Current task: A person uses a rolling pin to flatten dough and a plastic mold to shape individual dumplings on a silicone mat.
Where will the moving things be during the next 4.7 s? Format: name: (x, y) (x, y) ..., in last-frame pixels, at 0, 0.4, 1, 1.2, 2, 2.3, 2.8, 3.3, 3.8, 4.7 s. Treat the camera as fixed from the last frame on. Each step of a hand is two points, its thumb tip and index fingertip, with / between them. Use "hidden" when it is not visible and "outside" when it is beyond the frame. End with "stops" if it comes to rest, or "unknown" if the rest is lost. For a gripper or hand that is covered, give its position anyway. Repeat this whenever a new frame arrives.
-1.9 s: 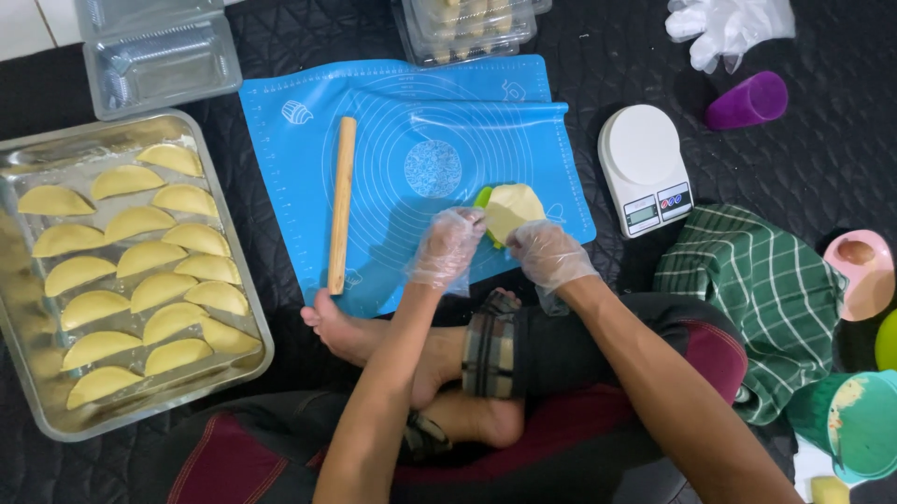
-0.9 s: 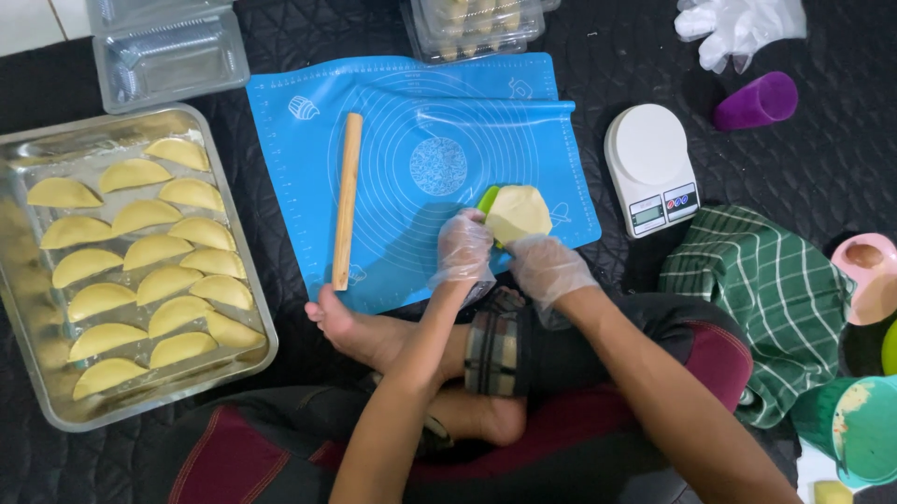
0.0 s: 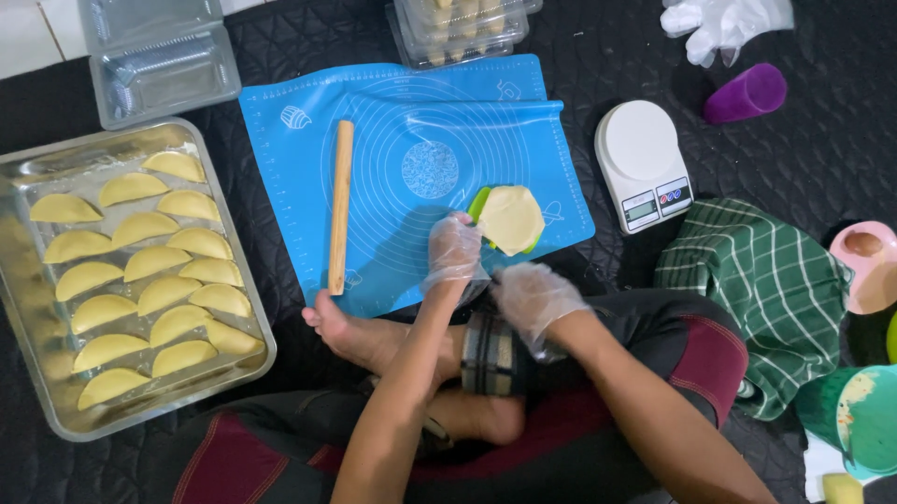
green plastic dumpling mold: (503, 220) (504, 221) (502, 223) (503, 223) (510, 226) (510, 226) (508, 227) (503, 226) (488, 224) (446, 267)
round dough wrapper: (510, 218) (511, 219) (509, 222) (509, 222) (513, 225) (513, 225) (510, 226) (505, 225) (490, 223) (453, 267)
left hand: (481, 225)/(473, 225) (472, 214)/(469, 222) (474, 214)/(475, 221) (474, 216)/(477, 216) (488, 235)/(487, 199) (488, 234)/(485, 198) (476, 227)/(467, 209) (470, 224)/(468, 233) (460, 224)/(459, 228) (420, 259)/(420, 257)
right hand: (490, 286)/(511, 293) (501, 277)/(499, 239) (516, 263)/(517, 259) (510, 259)/(512, 264) (556, 234)/(559, 230) (564, 225)/(561, 220) (546, 224)/(539, 226) (528, 220)/(535, 231) (513, 209)/(519, 217) (460, 295)/(477, 259)

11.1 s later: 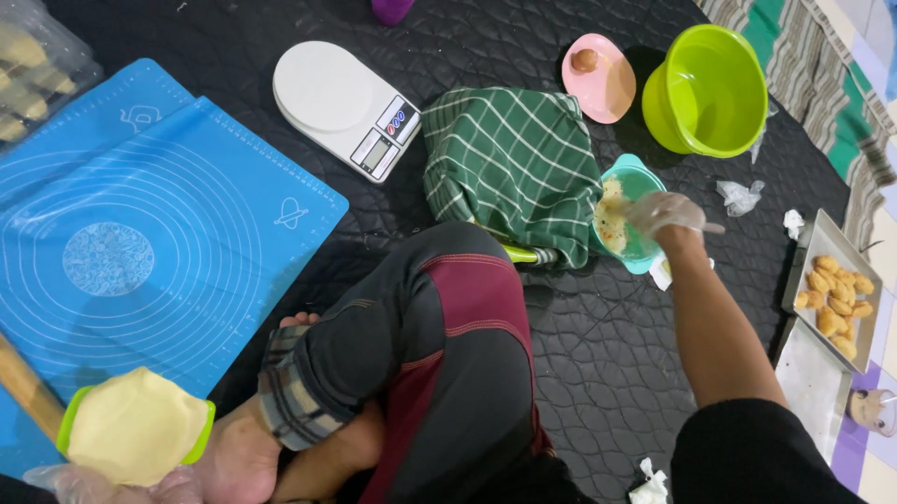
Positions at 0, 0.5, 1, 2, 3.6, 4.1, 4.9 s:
green plastic dumpling mold: hidden hidden hidden (137, 422) (232, 430) (262, 398) (244, 415)
round dough wrapper: hidden hidden hidden (138, 421) (239, 425) (266, 395) (250, 413)
metal spoon: (659, 217) (665, 215) (664, 217) (681, 219) (256, 447) (239, 413) (202, 441)
right hand: (638, 201)/(649, 215) (637, 198)/(663, 211) (638, 219)/(655, 220) (650, 201)/(680, 222) (266, 425)/(289, 382) (263, 395)/(306, 377) (247, 391)/(304, 389)

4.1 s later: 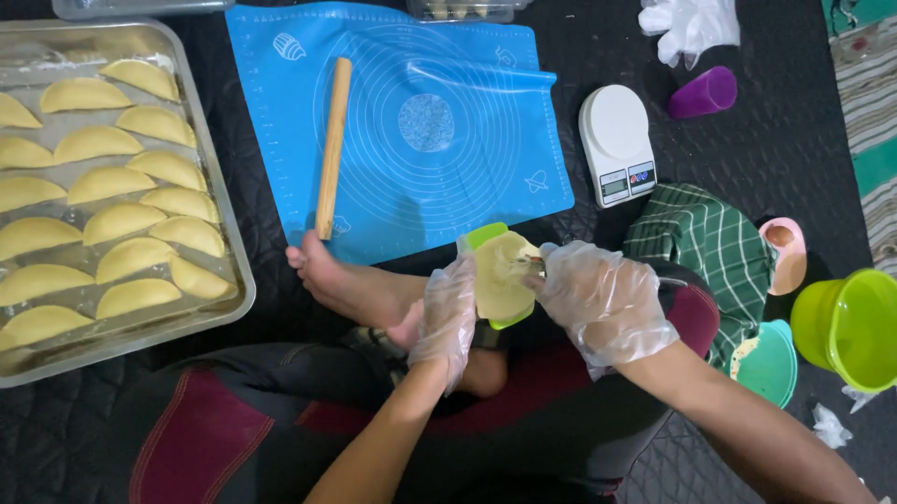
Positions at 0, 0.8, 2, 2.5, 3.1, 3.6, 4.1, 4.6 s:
green plastic dumpling mold: (499, 276) (495, 276) (493, 278) (475, 280) (493, 295) stops
round dough wrapper: (503, 276) (500, 277) (499, 278) (476, 283) (497, 296) stops
metal spoon: (558, 263) (547, 260) (729, 314) (783, 410) (770, 402) (751, 388) stops
left hand: (471, 256)/(463, 261) (488, 240)/(473, 252) (454, 238)/(480, 260) (443, 249)/(462, 253) (448, 266)/(478, 273) (449, 256)/(473, 282) stops
right hand: (522, 271)/(562, 281) (536, 258)/(583, 283) (745, 310)/(735, 332) (790, 387)/(775, 397) (744, 291)/(734, 286) (577, 314)/(558, 267) (561, 317)/(538, 275) (553, 323)/(526, 287)

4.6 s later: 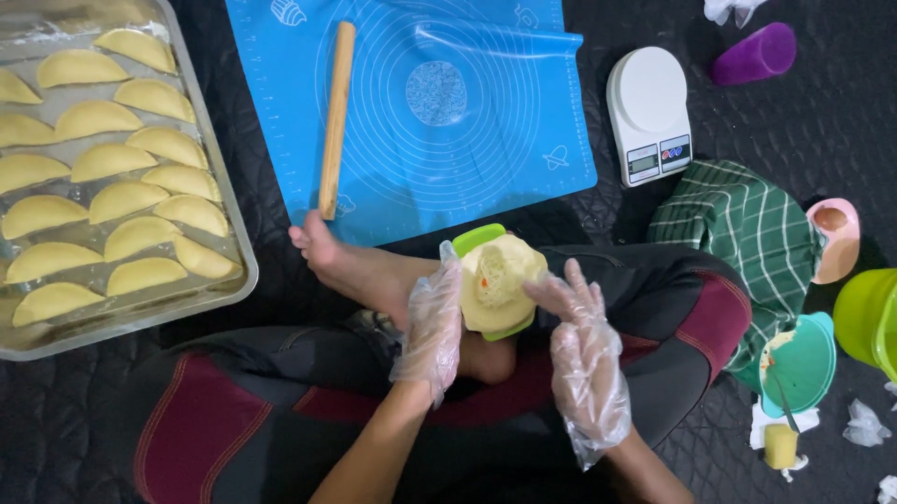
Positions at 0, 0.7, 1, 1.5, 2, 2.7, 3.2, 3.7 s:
green plastic dumpling mold: (496, 283) (497, 283) (501, 285) (495, 280) (477, 267) (489, 262) stops
round dough wrapper: (500, 284) (502, 286) (506, 287) (501, 282) (483, 267) (495, 262) (507, 262) (500, 267)
left hand: (449, 246)/(470, 274) (453, 249)/(472, 262) (451, 274)/(466, 269) (443, 246)/(470, 271) (419, 243)/(460, 245) (431, 244)/(472, 241) (505, 300)/(488, 237) (432, 242)/(469, 222)
right hand: (559, 330)/(533, 285) (563, 312)/(541, 269) (561, 312)/(540, 270) (609, 291)/(568, 261) (516, 303)/(507, 281) (525, 300)/(525, 279) (537, 298)/(530, 270) (538, 292)/(529, 272)

